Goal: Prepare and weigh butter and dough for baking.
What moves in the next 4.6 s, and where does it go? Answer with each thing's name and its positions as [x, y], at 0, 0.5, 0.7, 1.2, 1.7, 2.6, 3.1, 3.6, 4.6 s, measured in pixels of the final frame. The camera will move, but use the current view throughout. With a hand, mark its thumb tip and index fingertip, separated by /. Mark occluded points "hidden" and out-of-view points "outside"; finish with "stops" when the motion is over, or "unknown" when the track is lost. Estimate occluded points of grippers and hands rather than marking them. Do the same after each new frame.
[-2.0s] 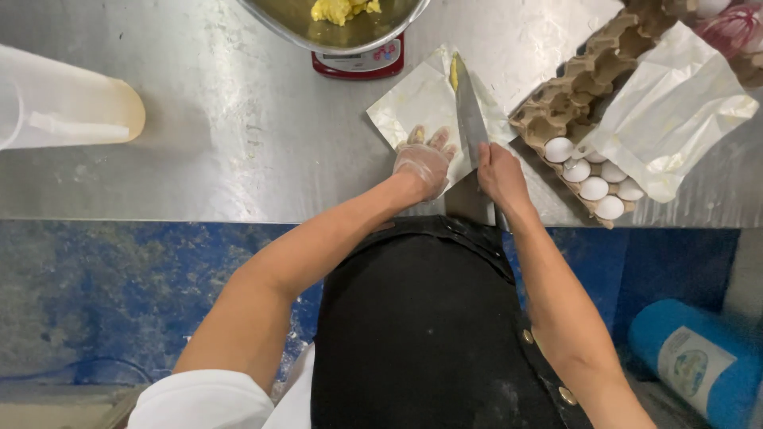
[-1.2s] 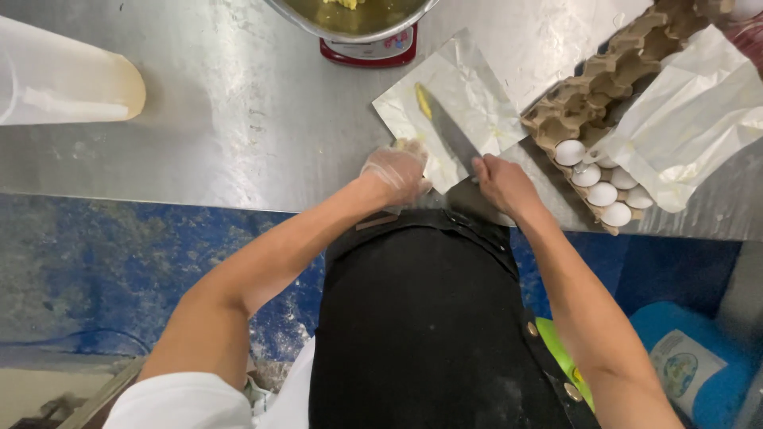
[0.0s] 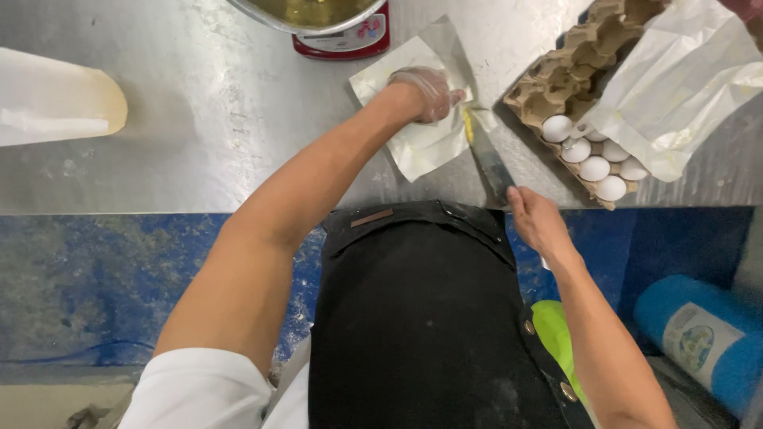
large steel kitchen knife: [494, 167] [496, 170] [494, 177] [498, 180] [448, 190] [416, 146] [423, 169] [451, 96] [417, 18]
left hand: [457, 94]/[439, 95] [457, 122]/[470, 105] [456, 123]/[472, 109] [468, 110]/[469, 104] [470, 110]/[467, 106] [486, 85]/[466, 81] [488, 87]/[473, 80] [379, 50]/outside outside
right hand: [511, 190]/[517, 205] [512, 192]/[518, 212] [511, 197]/[519, 215] [516, 201]/[521, 221] [471, 200]/[481, 210] [430, 154]/[440, 167] [445, 175]/[456, 185] [469, 134]/[468, 159] [443, 76]/[453, 97]

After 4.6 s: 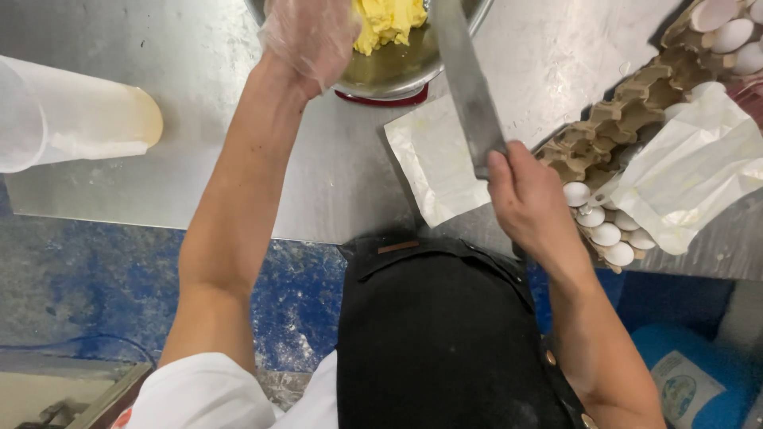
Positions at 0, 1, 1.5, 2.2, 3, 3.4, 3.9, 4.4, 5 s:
large steel kitchen knife: [477, 110] [507, 78] [537, 121] [717, 151] [626, 245] stops
square white butter wrapper: [444, 155] [444, 155] [444, 155] [444, 155] [444, 155] [464, 148] [703, 160] [679, 156] [715, 167]
right hand: [489, 154]/[494, 171] [511, 117]/[514, 137] [540, 169]/[531, 185] [666, 204]/[704, 187] [522, 206]/[547, 172] [522, 167]/[538, 144] outside outside [681, 237]/[675, 217]

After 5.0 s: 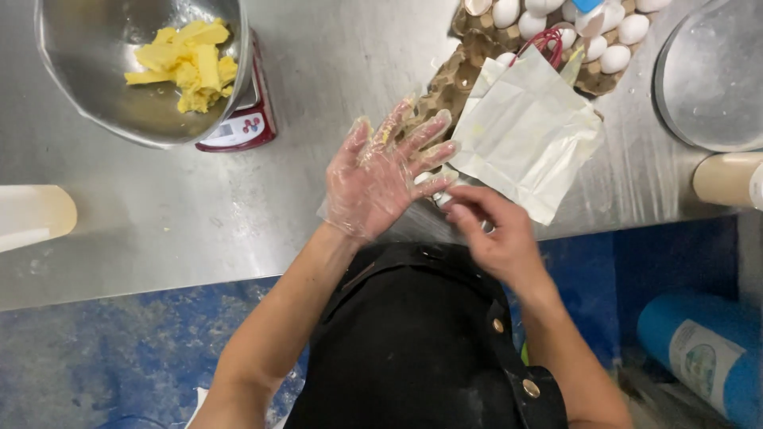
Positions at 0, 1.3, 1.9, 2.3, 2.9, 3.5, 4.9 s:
left hand: [357, 118]/[411, 97] [347, 367]/[358, 339] outside outside outside outside outside
right hand: [463, 205]/[458, 188] [356, 305]/[350, 299] outside outside outside outside outside

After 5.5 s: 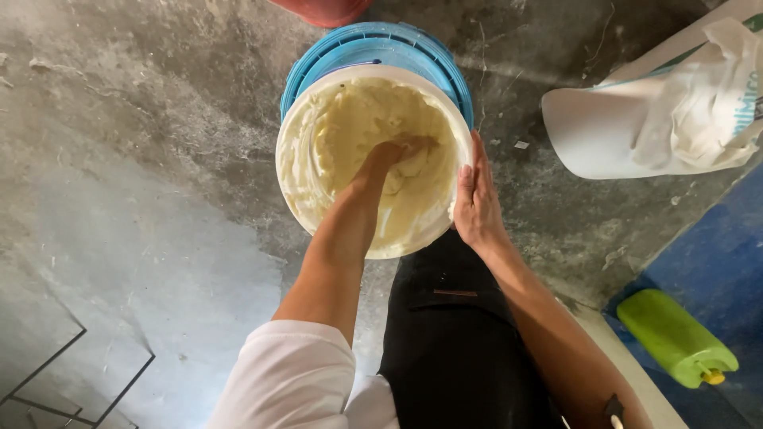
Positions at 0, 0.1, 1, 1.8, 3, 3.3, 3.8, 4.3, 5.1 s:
lump of white shortening: hidden hidden [397, 183] [373, 172] outside outside outside outside outside
left hand: [409, 143]/[402, 136] [408, 144]/[402, 138] [416, 174]/[415, 171] [348, 138]/[389, 155] outside outside outside outside outside
right hand: [467, 166]/[473, 132] [466, 167]/[474, 132] [461, 161]/[468, 126] [542, 200]/[533, 164] outside outside outside outside outside

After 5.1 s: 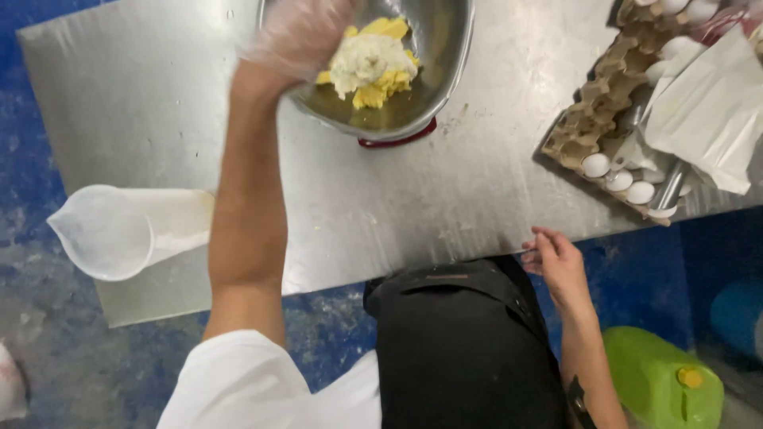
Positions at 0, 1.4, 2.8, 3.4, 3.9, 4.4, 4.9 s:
left hand: [344, 22]/[348, 5] outside outside outside outside outside outside
right hand: [541, 236]/[533, 229] outside outside outside outside outside outside

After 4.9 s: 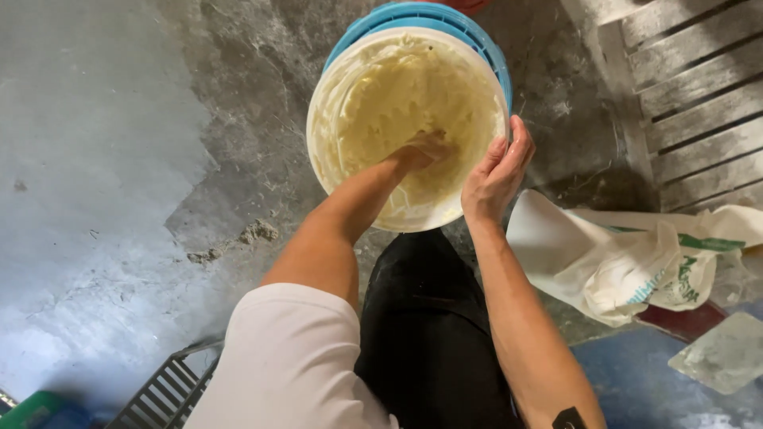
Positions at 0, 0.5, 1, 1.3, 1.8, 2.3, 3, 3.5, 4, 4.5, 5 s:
white bucket of shortening: [408, 130] [409, 128] [408, 132] [405, 129] [400, 151] [400, 151] hidden hidden hidden hidden hidden
lump of white shortening: hidden hidden hidden [444, 138] [418, 137] [560, 331] outside outside outside outside outside
left hand: [454, 154]/[447, 162] [452, 155]/[452, 153] [447, 128]/[443, 98] [448, 141]/[449, 119] [423, 117]/[432, 136] [574, 288]/[589, 304] outside outside outside outside outside
right hand: [499, 136]/[514, 115] [499, 135]/[514, 114] [499, 141]/[513, 120] [497, 139]/[512, 118] [511, 159]/[541, 134] [591, 387]/[597, 378] outside outside outside outside outside

